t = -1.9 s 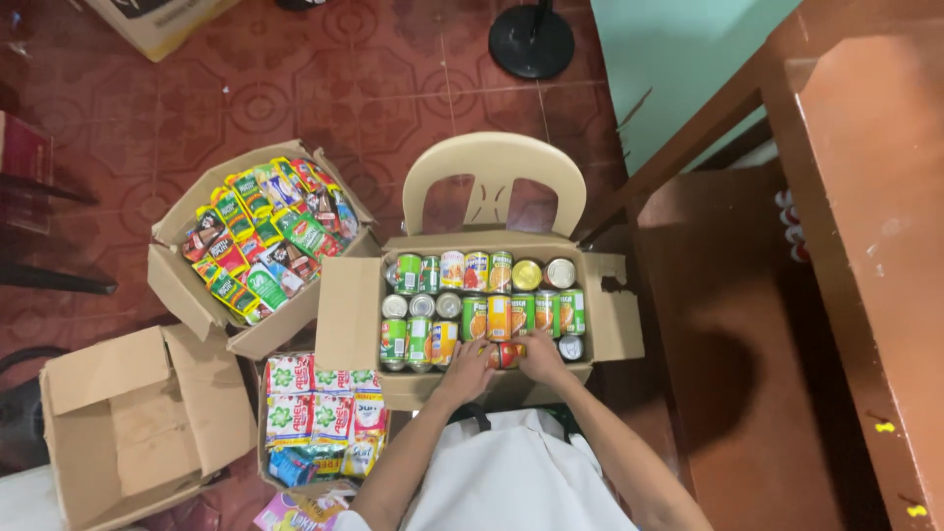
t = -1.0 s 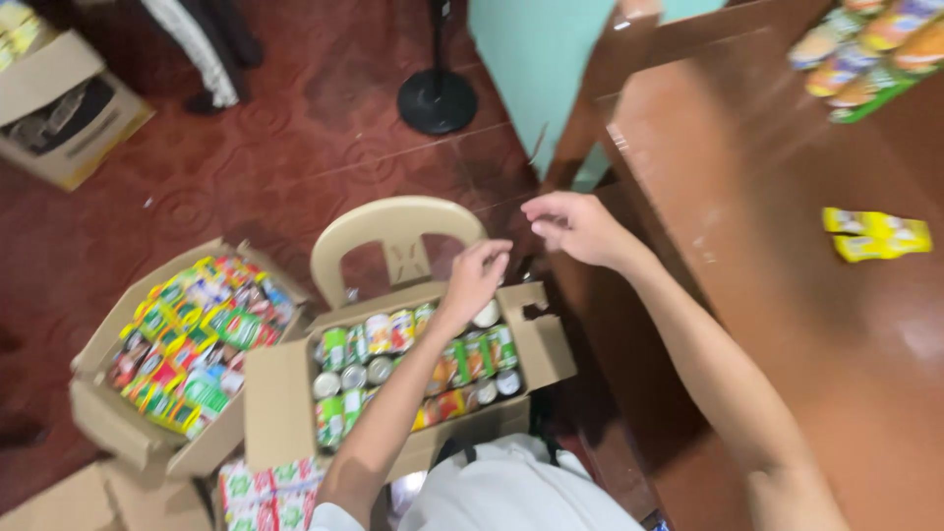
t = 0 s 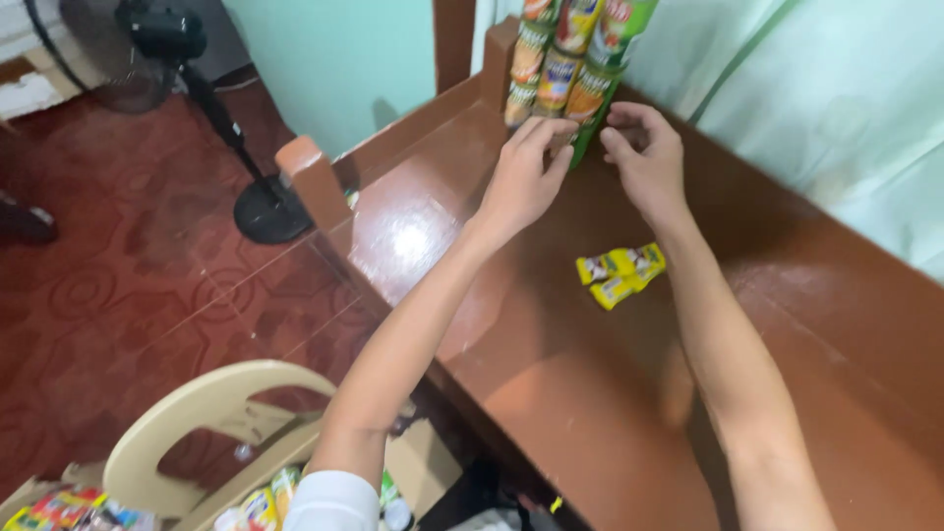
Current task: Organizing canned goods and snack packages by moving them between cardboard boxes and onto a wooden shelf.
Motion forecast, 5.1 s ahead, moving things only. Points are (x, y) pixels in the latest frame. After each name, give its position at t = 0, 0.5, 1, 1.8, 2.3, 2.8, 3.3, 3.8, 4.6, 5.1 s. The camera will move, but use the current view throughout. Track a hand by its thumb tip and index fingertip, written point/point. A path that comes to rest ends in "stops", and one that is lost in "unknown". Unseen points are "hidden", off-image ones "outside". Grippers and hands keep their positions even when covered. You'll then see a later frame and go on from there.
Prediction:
light green can with red logo: (622, 25) (622, 25) (625, 23) (543, 130) (323, 321) (265, 491) (348, 490) (362, 492) stops
left hand: (570, 150)/(575, 129) (597, 67)/(582, 17) (586, 83)/(594, 42) (524, 137)/(526, 135) (303, 317)/(314, 280) (265, 472)/(267, 431) (336, 493)/(340, 474) outside/(343, 495) outside/(347, 498) outside/(354, 497)
right hand: (607, 132)/(612, 109) (614, 73)/(657, 23) (618, 66)/(652, 22) (544, 157)/(575, 100) (340, 351)/(306, 295) outside/(227, 471) (345, 522)/(342, 477) (367, 510)/(360, 476) (387, 477)/(378, 465) (393, 480)/(382, 465)

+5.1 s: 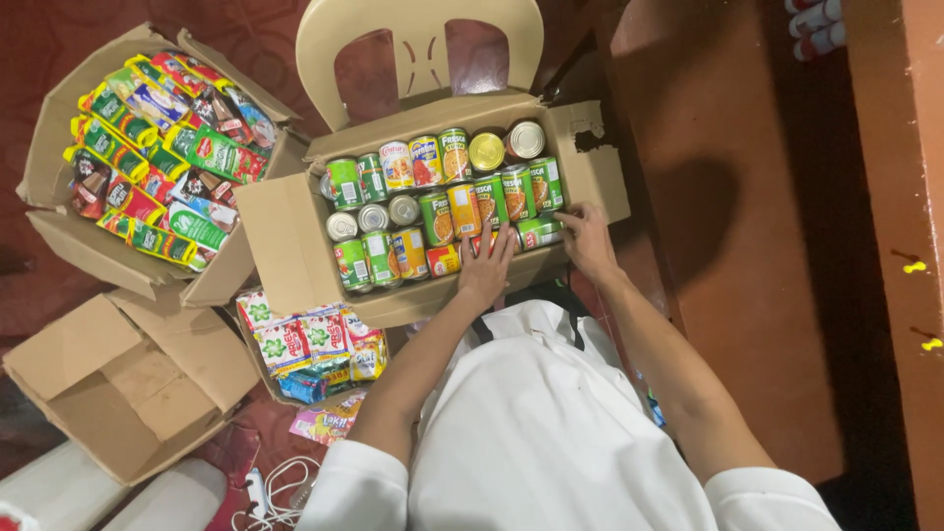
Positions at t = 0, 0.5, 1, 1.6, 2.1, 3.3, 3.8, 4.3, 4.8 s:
green and orange Fresca tuna can: outside outside outside outside outside outside (844, 1) (555, 124) (508, 165)
left hand: (506, 285)/(512, 232) (514, 285)/(527, 237) (546, 207)/(537, 198) outside outside outside outside (541, 128)/(534, 110) (490, 204)/(488, 178)
right hand: (562, 232)/(556, 213) (553, 241)/(550, 222) (631, 162)/(629, 138) outside outside outside outside (566, 99)/(577, 62) (495, 168)/(519, 142)

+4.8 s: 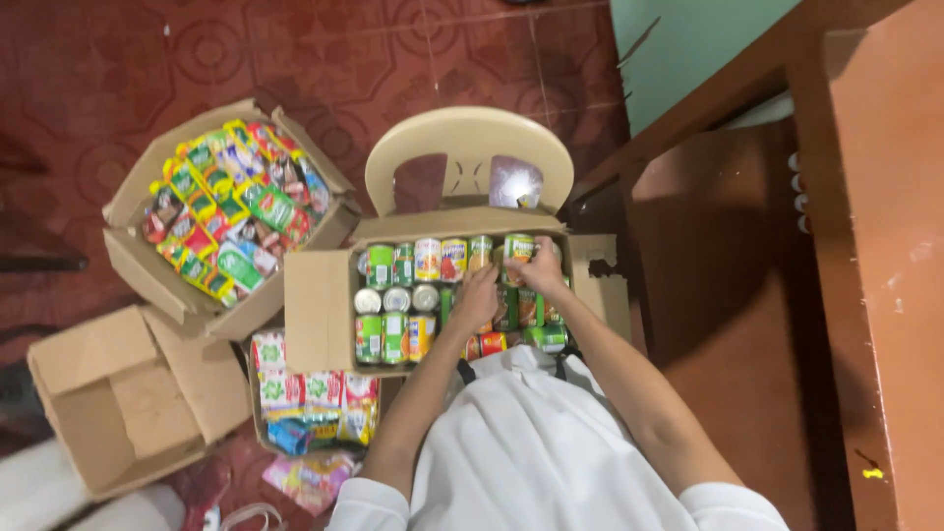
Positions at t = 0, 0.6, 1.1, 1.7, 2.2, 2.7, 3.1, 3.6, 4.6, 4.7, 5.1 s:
green and orange Fresca tuna can: (518, 258) (501, 243) (502, 230) stops
short green Fresca can: outside outside outside outside outside outside outside outside (653, 183) (626, 190) (560, 221)
left hand: (493, 287)/(497, 264) (491, 289)/(492, 253) (483, 277)/(485, 249) (648, 197)/(658, 181) outside outside outside outside (628, 219)/(609, 139) (612, 226)/(592, 152) (536, 257)/(525, 221)
right hand: (505, 260)/(531, 241) (502, 260)/(517, 220) (529, 250)/(527, 229) (722, 167)/(722, 135) outside outside outside outside (624, 199)/(638, 150) (602, 201)/(610, 166) (547, 222)/(560, 205)

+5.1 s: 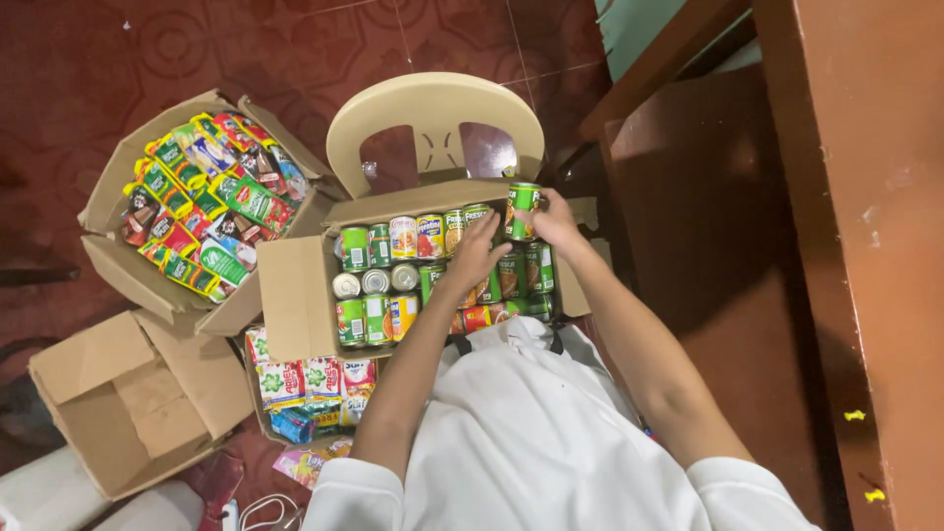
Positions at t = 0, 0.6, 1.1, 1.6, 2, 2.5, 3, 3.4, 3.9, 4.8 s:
short green Fresca can: (522, 211) (508, 221) (505, 217) (497, 220) stops
green and orange Fresca tuna can: outside outside outside outside outside outside outside outside outside (631, 131)
left hand: (510, 247)/(495, 212) (496, 262)/(492, 221) (486, 254)/(505, 223) (492, 249)/(501, 224) (567, 136)/(562, 120) (942, 77)/outside outside outside outside (611, 142)/(584, 117)
right hand: (516, 212)/(529, 192) (510, 224)/(518, 201) (510, 225)/(522, 196) (549, 232)/(528, 212) (601, 170)/(581, 145) outside outside outside outside (635, 142)/(638, 73)

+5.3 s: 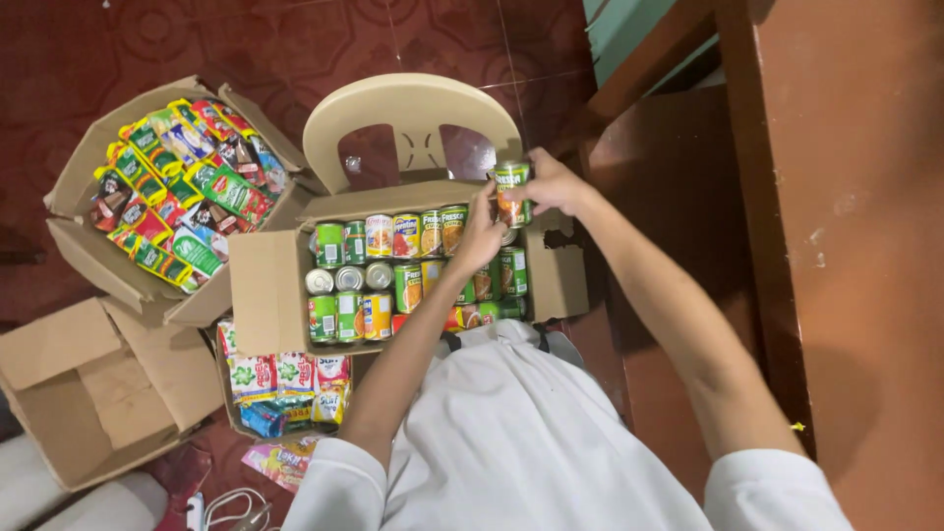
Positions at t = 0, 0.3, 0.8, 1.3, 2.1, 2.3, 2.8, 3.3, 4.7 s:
green and orange Fresca tuna can: (513, 193) (521, 202) (514, 212) (511, 219) (505, 229) (505, 233) (503, 233) (497, 227) (512, 228)
left hand: (501, 222)/(492, 180) (486, 254)/(494, 212) (480, 261)/(494, 220) (483, 253)/(493, 229) (482, 261)/(489, 236) (486, 241)/(486, 226) (487, 232)/(485, 203) (496, 240)/(482, 199) (497, 207)/(497, 207)
right hand: (505, 195)/(520, 159) (510, 202)/(538, 177) (507, 213)/(529, 192) (514, 202)/(516, 194) (510, 216)/(510, 212) (497, 219)/(504, 216) (494, 213)/(499, 209) (500, 208)/(505, 197) (501, 214)/(528, 214)

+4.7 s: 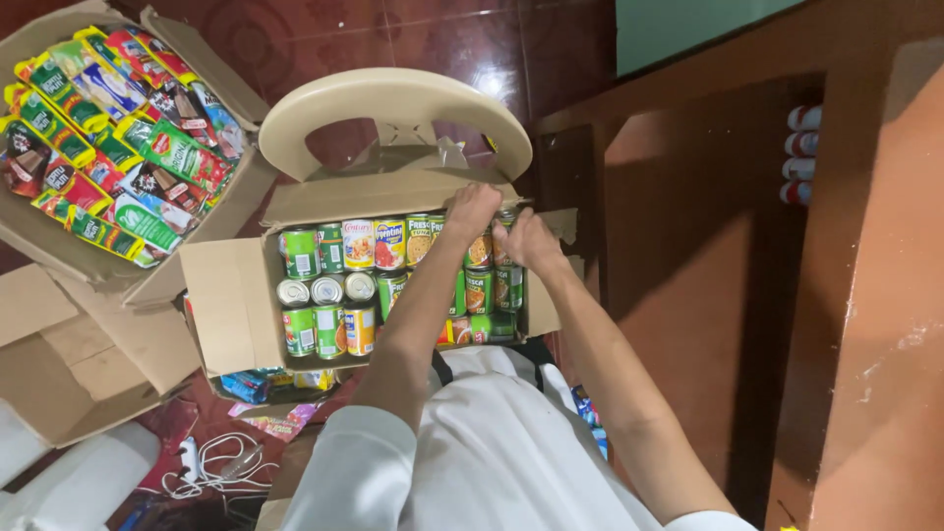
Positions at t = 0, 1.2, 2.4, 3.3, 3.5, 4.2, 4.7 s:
left hand: (490, 209)/(489, 207) (476, 225)/(459, 187) (433, 229)/(399, 189) (399, 248)/(360, 214) (405, 230)/(391, 202) (887, 325)/(881, 306) outside
right hand: (495, 224)/(526, 220) (495, 234)/(525, 223) (489, 238)/(520, 211) (473, 251)/(486, 217) (505, 241)/(510, 218) (886, 353)/(935, 314) outside

